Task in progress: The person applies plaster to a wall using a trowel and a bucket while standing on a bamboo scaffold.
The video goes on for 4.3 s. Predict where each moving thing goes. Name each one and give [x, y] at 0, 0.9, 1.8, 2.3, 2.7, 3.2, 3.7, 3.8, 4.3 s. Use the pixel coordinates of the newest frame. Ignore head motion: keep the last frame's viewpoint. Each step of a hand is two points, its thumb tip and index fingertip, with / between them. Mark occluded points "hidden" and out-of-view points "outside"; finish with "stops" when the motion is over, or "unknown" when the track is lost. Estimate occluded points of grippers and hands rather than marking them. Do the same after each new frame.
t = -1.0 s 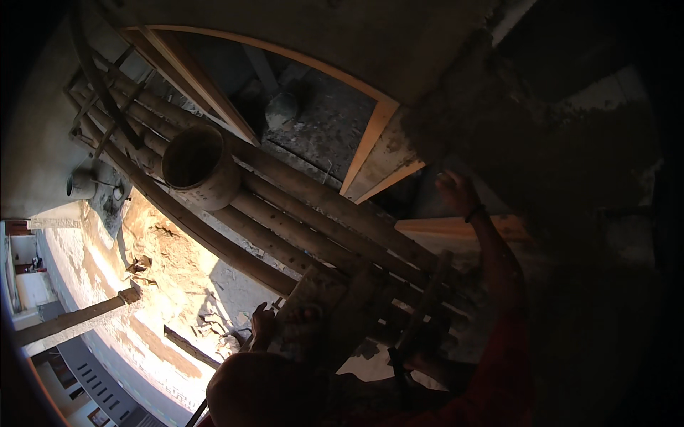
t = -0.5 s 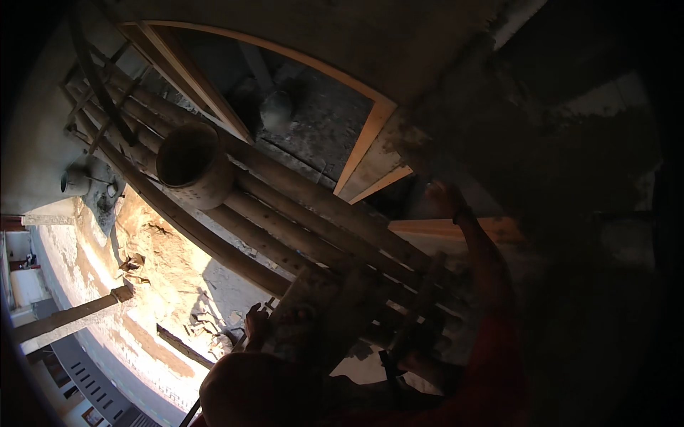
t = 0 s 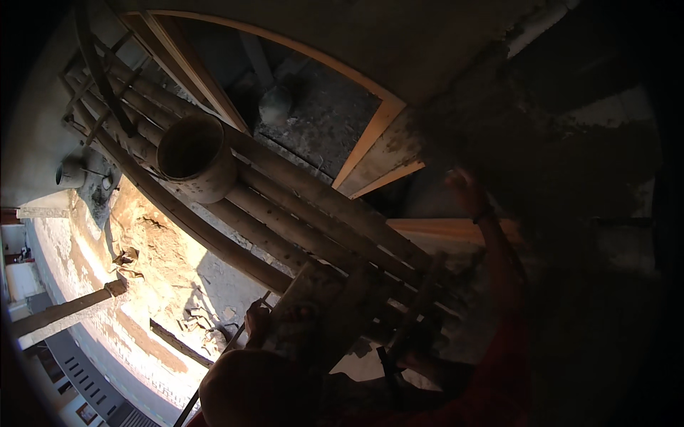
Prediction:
plastering trowel with wooden handle: [442, 159] [381, 234] [548, 162] [377, 277] [243, 183] [188, 164] [195, 154] stops
left hand: [264, 310]/[259, 300] [267, 307]/[259, 301] [263, 310]/[258, 300] [269, 310]/[263, 300] [270, 310]/[264, 304] [269, 311]/[262, 304] [266, 309]/[258, 304] [252, 315]/[243, 311] [217, 330]/[205, 315]
right hand: [448, 180]/[455, 169] [396, 263]/[399, 238] [546, 186]/[540, 170] [412, 291]/[408, 270] [297, 201]/[279, 170] [213, 151]/[219, 140] [395, 251]/[387, 242] [421, 273]/[417, 262] [588, 383]/[581, 346]

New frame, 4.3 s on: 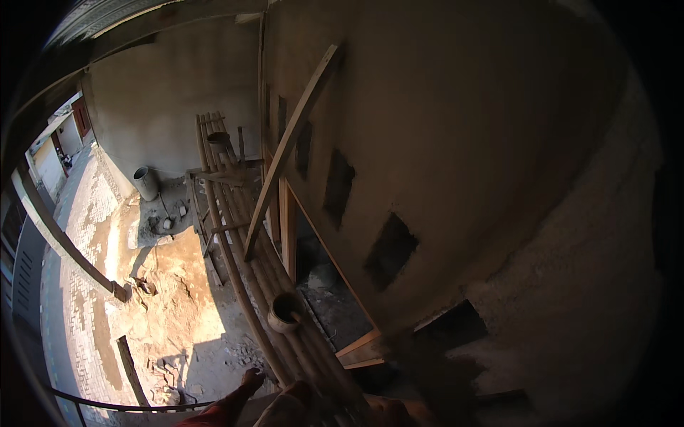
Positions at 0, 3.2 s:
left hand: [264, 376]/[258, 369] [235, 231]/[234, 232]
right hand: [375, 405]/[378, 400] [408, 54]/[422, 33]

